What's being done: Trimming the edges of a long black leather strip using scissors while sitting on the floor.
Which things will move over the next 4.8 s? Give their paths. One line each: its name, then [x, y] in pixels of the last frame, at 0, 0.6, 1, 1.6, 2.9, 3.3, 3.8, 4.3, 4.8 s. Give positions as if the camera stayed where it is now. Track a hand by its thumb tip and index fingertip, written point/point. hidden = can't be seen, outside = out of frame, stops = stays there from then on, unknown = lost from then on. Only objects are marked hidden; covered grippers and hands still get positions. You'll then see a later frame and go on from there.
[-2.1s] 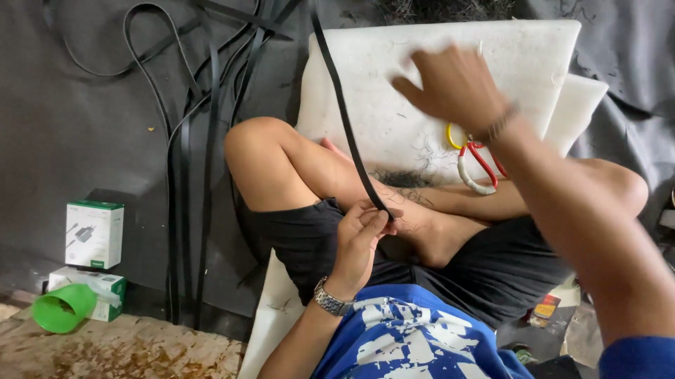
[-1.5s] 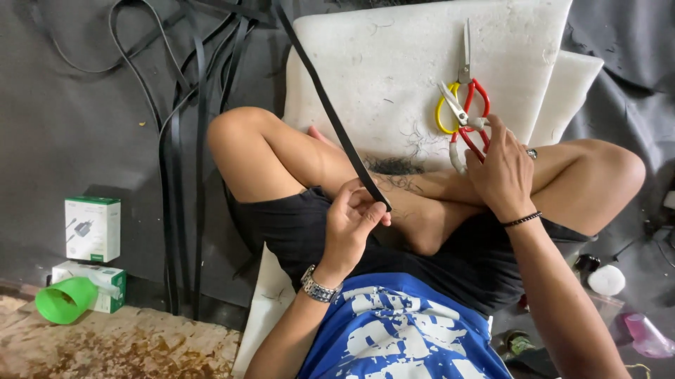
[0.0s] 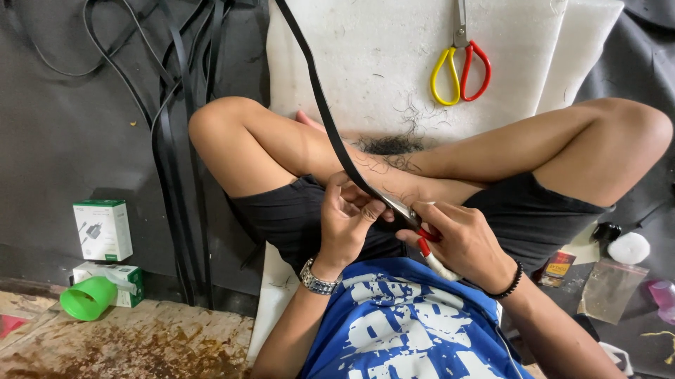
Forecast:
long black leather strip: [322, 108] [328, 109] [343, 106] [313, 115] [340, 114] [317, 128] [335, 132] [346, 137] [349, 134]
scissors with red and white-wrapped handles: [416, 224] [421, 225] [427, 214] [412, 228] [427, 220] [426, 224] [416, 228] [415, 228] [430, 222]
left hand: [386, 201]/[367, 180] [390, 206]/[372, 181] [394, 203]/[385, 183] [371, 190]/[354, 175] [392, 208]/[375, 181] [360, 187]/[349, 166] [381, 197]/[366, 185] [389, 204]/[373, 197] [393, 207]/[378, 195]
right hand: [402, 232]/[410, 212] [404, 231]/[416, 212] [408, 214]/[408, 206] [399, 232]/[415, 226] [406, 222]/[413, 222] [405, 225]/[421, 212] [410, 231]/[419, 228] [408, 229]/[421, 228] [406, 226]/[422, 234]

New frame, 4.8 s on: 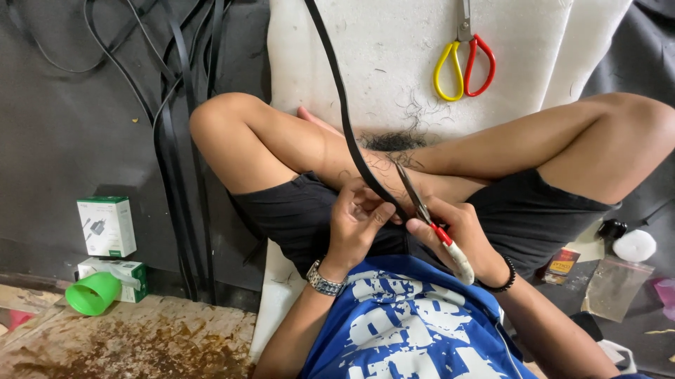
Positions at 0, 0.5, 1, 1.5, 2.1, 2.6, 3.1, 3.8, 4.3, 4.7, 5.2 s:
long black leather strip: [348, 132] [320, 150] [340, 150] [341, 151] [346, 150] [349, 151] [354, 151] [372, 152] [361, 153] [342, 165] [345, 167]
scissors with red and white-wrapped handles: [429, 220] [430, 223] [415, 227] [416, 225] [417, 226] [417, 224] [418, 222] [434, 202] [437, 219] [425, 227] [416, 223]
left hand: [393, 205]/[378, 193] [348, 176]/[339, 163] [370, 186]/[358, 178] [371, 186]/[359, 176] [375, 191]/[365, 181] [378, 195]/[368, 182] [381, 198]/[372, 186] [401, 206]/[392, 190] [374, 185]/[372, 173] [362, 183]/[356, 174] [368, 186]/[362, 179]
right hand: [406, 224]/[421, 232] [413, 229]/[428, 228] [405, 230]/[421, 228] [411, 227]/[427, 229] [409, 225]/[424, 226] [410, 224]/[425, 224] [410, 218]/[424, 220] [407, 196]/[404, 201] [413, 218]/[419, 219] [414, 236]/[427, 223] [413, 228]/[426, 227]

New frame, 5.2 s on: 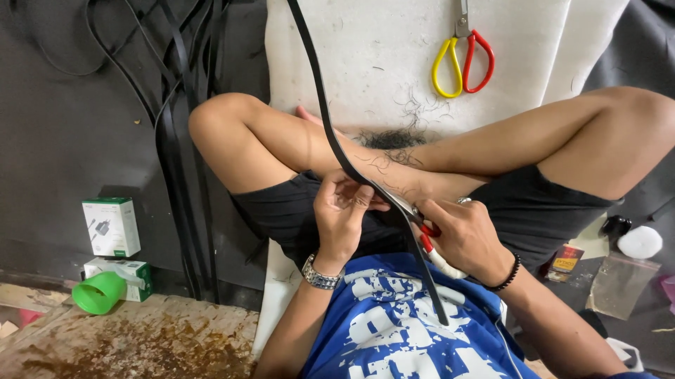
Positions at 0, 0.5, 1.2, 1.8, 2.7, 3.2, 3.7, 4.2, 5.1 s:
long black leather strip: [346, 165] [350, 166] [358, 166] [347, 167] [358, 172] [361, 172] [371, 172] [350, 171] [356, 174]
scissors with red and white-wrapped handles: [418, 222] [420, 219] [436, 204] [437, 221] [423, 217] [422, 216] [436, 220] [436, 221] [422, 220]
left hand: [369, 185]/[362, 178] [371, 187]/[367, 177] [377, 184]/[371, 174] [363, 175]/[356, 167] [382, 191]/[376, 188] [386, 194]/[380, 189] [385, 192]/[383, 184] [363, 179]/[359, 174] [375, 190]/[373, 186]
right hand: [414, 227]/[427, 225] [411, 222]/[428, 219] [408, 206]/[419, 209] [426, 224]/[428, 200] [409, 221]/[430, 220] [411, 217]/[429, 216] [416, 221]/[427, 223] [421, 230]/[430, 212] [414, 223]/[431, 222]

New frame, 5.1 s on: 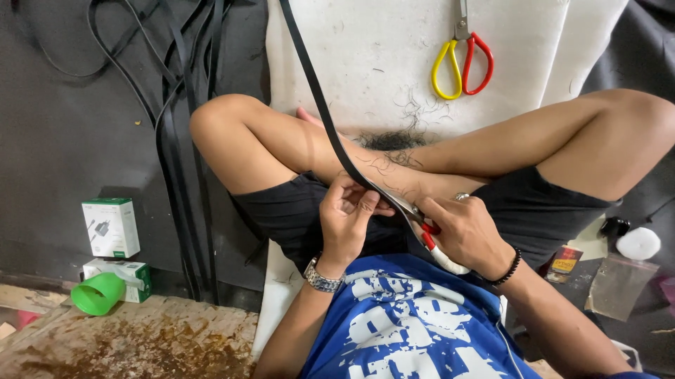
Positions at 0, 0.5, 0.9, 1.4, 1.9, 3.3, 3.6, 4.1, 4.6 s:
long black leather strip: [355, 176] [360, 177] [372, 177] [354, 175] [359, 176] [361, 176] stops
scissors with red and white-wrapped handles: [421, 221] [421, 221] [432, 219] [434, 223] [417, 220] [434, 222] [420, 218] [418, 218] [430, 216]
left hand: [374, 191]/[372, 187] [381, 195]/[377, 190] [390, 197]/[387, 190] [356, 179]/[352, 170] [371, 186]/[366, 177] [352, 172]/[348, 160] [373, 185]/[369, 175] [374, 189]/[372, 181] [378, 192]/[375, 183]
right hand: [413, 224]/[430, 223] [412, 224]/[434, 224] [408, 221]/[423, 229] [421, 227]/[424, 210] [408, 220]/[427, 222] [419, 224]/[422, 207] [409, 221]/[420, 215] [406, 221]/[426, 223] [405, 219]/[424, 229]

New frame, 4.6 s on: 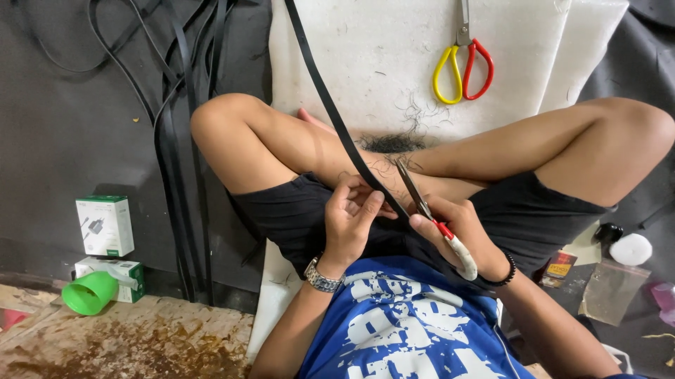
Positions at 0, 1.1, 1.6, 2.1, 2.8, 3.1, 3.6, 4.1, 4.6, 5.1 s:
scissors with red and white-wrapped handles: [432, 219] [418, 222] [418, 221] [434, 221] [420, 229] [416, 226] [417, 224] [427, 223] [427, 226] [419, 226]
left hand: [380, 194]/[377, 185] [373, 189]/[370, 180] [381, 195]/[377, 188] [384, 197]/[380, 190] [358, 182]/[355, 179] [369, 189]/[368, 186] [375, 194]/[374, 192] [384, 199]/[382, 195] [348, 177]/[344, 170] [364, 183]/[362, 178]
right hand: [408, 221]/[426, 232] [410, 223]/[421, 221] [411, 222]/[423, 220] [410, 224]/[426, 229] [409, 236]/[426, 228] [407, 225]/[421, 226] [409, 225]/[426, 228] [402, 224]/[421, 233] [413, 229]/[428, 219] [410, 227]/[427, 229]

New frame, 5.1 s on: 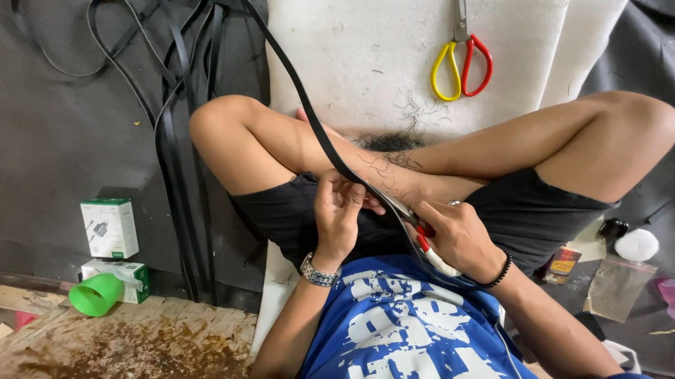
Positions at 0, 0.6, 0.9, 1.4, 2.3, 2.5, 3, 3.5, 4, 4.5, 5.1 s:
long black leather strip: [364, 185] [371, 188] [381, 192] [373, 196] [383, 199] [382, 202] [382, 203] [381, 199] [382, 200] stops
left hand: [359, 182]/[358, 177] [372, 192]/[371, 187] [378, 195]/[377, 186] [349, 178]/[348, 172] [371, 191]/[364, 183] [372, 191]/[365, 182] [353, 175]/[348, 158] [356, 181]/[344, 167] [360, 186]/[350, 175] [367, 190]/[355, 175] [378, 201]/[365, 176]
right hand: [406, 225]/[423, 227] [405, 220]/[424, 221] [399, 221]/[411, 225] [403, 221]/[410, 208] [403, 219]/[419, 218] [402, 216]/[413, 212] [391, 225]/[399, 221] [403, 221]/[407, 210] [404, 223]/[412, 214] [411, 221]/[420, 220] [405, 221]/[421, 220]

